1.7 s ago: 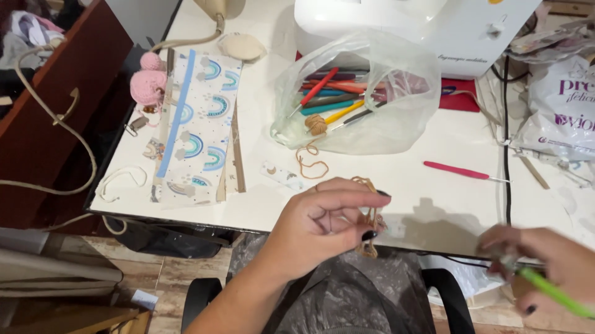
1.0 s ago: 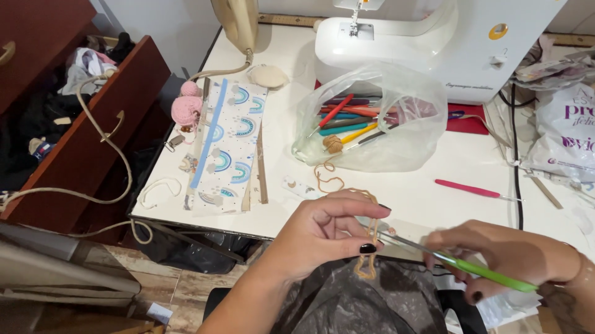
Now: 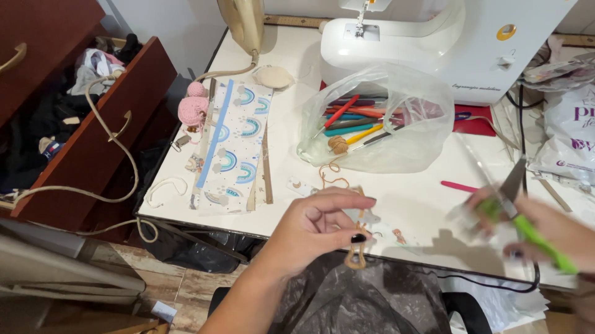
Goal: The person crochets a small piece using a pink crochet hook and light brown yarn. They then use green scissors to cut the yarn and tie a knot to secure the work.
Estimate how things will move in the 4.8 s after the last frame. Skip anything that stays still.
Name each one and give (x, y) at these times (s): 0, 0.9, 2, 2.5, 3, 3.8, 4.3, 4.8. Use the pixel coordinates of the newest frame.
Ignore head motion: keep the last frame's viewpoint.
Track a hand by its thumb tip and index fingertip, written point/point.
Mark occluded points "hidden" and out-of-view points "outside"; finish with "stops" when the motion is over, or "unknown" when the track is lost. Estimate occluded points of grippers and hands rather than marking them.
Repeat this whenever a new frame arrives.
green-handled scissors: (516, 218) (535, 204) stops
light brown crocheted cord: (357, 249) (436, 199) (446, 198) (418, 213) (401, 212) (355, 207) (348, 220) (369, 213)
small white printed fabric strip: (377, 223) (377, 223) (377, 223) (377, 223) (377, 223) (377, 223) (283, 197) (287, 195)
light brown yarn tail: (356, 190) (406, 163) hidden (367, 183) stops
left hand: (364, 238)/(370, 204) (435, 201)/(424, 164) (402, 200)/(405, 188) (402, 213)/(406, 208) (384, 209)/(388, 207) (309, 196)/(308, 183) (302, 191)/(290, 183) (306, 182)/(302, 161)
right hand: (501, 250)/(471, 209) (425, 220)/(451, 205) (449, 203)/(450, 199) (416, 218)/(416, 214) (399, 217)/(399, 209) (363, 207)/(358, 207) (344, 223)/(340, 222) (373, 216)/(366, 212)

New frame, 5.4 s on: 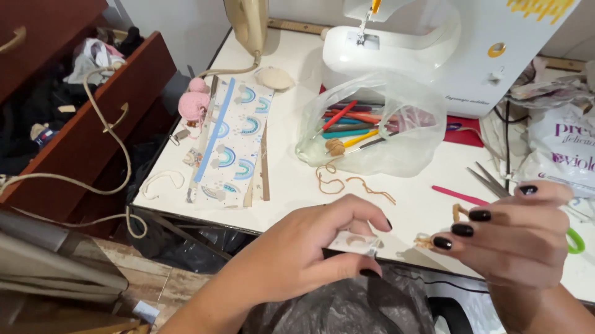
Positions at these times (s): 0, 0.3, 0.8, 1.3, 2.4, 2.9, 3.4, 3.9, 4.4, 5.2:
light brown crocheted cord: (437, 234) (430, 251) (406, 254) hidden (402, 241) (407, 230) (430, 224) (410, 219) (408, 235) (419, 217)
small white printed fabric strip: (357, 244) (366, 268) (372, 258) (379, 254) (373, 249) (369, 247) (368, 241) (371, 246) (377, 244) (373, 236)
left hand: (370, 262)/(380, 230) (377, 274)/(386, 243) (376, 267)/(393, 234) (383, 263)/(397, 227) (390, 262)/(401, 218) (370, 246)/(392, 216) (388, 243)/(381, 212) (388, 244)/(374, 227) (386, 246)/(378, 231) (385, 237)/(376, 224)
right hand: (460, 234)/(449, 249) (466, 248)/(437, 262) (438, 247)/(411, 262) (409, 247)/(407, 258) (418, 261)/(434, 273) (432, 256)/(442, 276) (442, 273)/(446, 281) (440, 221)/(437, 234) (409, 242)/(400, 231) (422, 224)/(412, 202)

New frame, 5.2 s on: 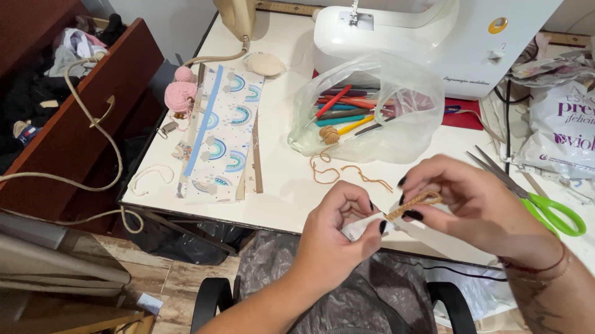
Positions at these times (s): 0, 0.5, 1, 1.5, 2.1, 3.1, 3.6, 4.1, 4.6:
light brown crocheted cord: (414, 203) (392, 201) (391, 197) (391, 199) (403, 205) (390, 233) (390, 239) (386, 239) (400, 236)
small white printed fabric strip: (363, 227) (359, 232) (366, 244) (368, 232) (369, 235) (364, 237) (362, 240) stops
left hand: (378, 225)/(368, 213) (374, 222)/(363, 220) (375, 218)/(375, 205) (377, 228)/(379, 222) (380, 231)/(372, 213) (375, 237)/(369, 221) (372, 242)/(369, 229) (377, 245)/(368, 227) (374, 246)/(367, 228)
right hand: (416, 211)/(406, 188) (387, 224)/(412, 175) (387, 214)/(415, 175) (406, 208)/(421, 163) (421, 189)/(435, 157) (397, 240)/(389, 232) (394, 244)/(391, 237) (393, 245)/(392, 244) (398, 241)/(392, 231)

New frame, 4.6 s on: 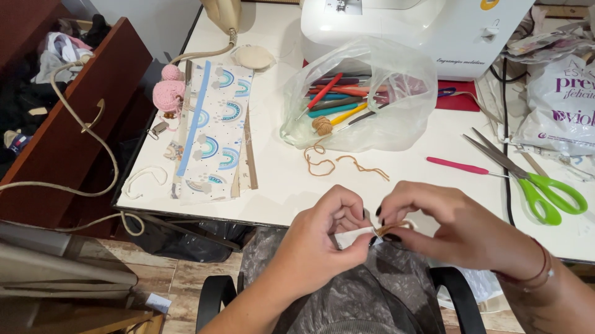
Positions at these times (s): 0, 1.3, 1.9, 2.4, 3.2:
light brown crocheted cord: (392, 227) (395, 211) (383, 199) (340, 212) (224, 188)
small white printed fabric strip: (355, 238) (351, 231) (356, 223) (313, 246) (205, 237)
left hand: (367, 239)/(358, 222) (363, 229)/(365, 205) (362, 225)/(359, 227) (322, 233)/(318, 238) (213, 210)/(208, 213)
right hand: (391, 233)/(384, 222) (381, 225)/(380, 201) (385, 206)/(378, 197) (355, 202)/(350, 191) (399, 147)/(385, 89)

